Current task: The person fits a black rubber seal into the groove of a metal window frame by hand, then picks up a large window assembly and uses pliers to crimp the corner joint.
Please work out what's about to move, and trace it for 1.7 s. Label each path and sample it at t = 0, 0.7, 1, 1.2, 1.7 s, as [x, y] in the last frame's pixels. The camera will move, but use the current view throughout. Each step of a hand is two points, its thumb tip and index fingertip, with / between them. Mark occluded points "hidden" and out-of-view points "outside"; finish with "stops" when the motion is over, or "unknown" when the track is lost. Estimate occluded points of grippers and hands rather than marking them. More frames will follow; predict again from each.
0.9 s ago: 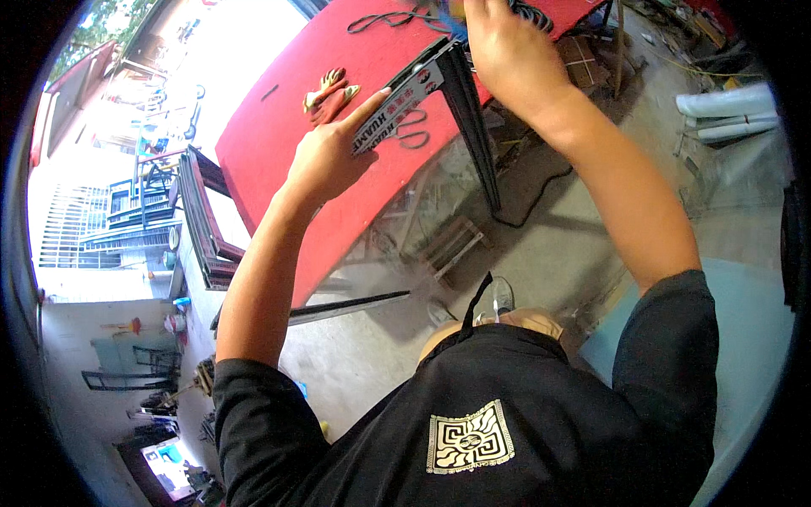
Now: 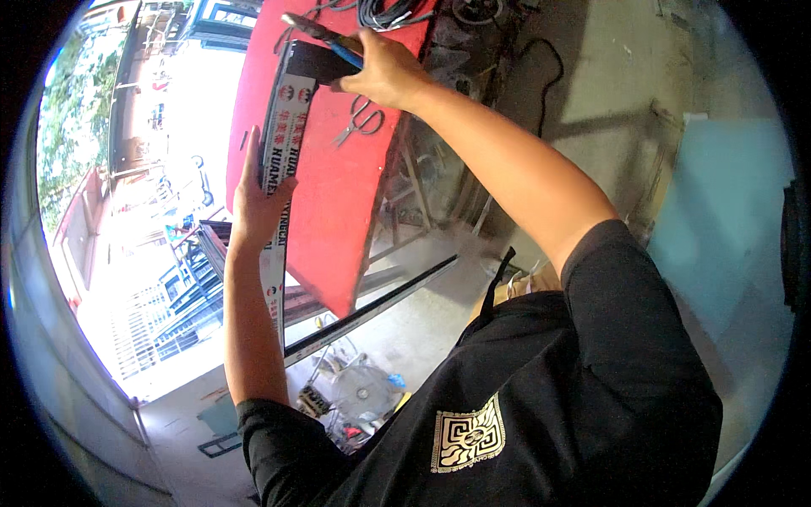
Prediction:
left hand: [289, 182]/[258, 130] [293, 182]/[263, 138] [295, 181]/[263, 133] [295, 180]/[265, 133] [302, 132]/[301, 131]

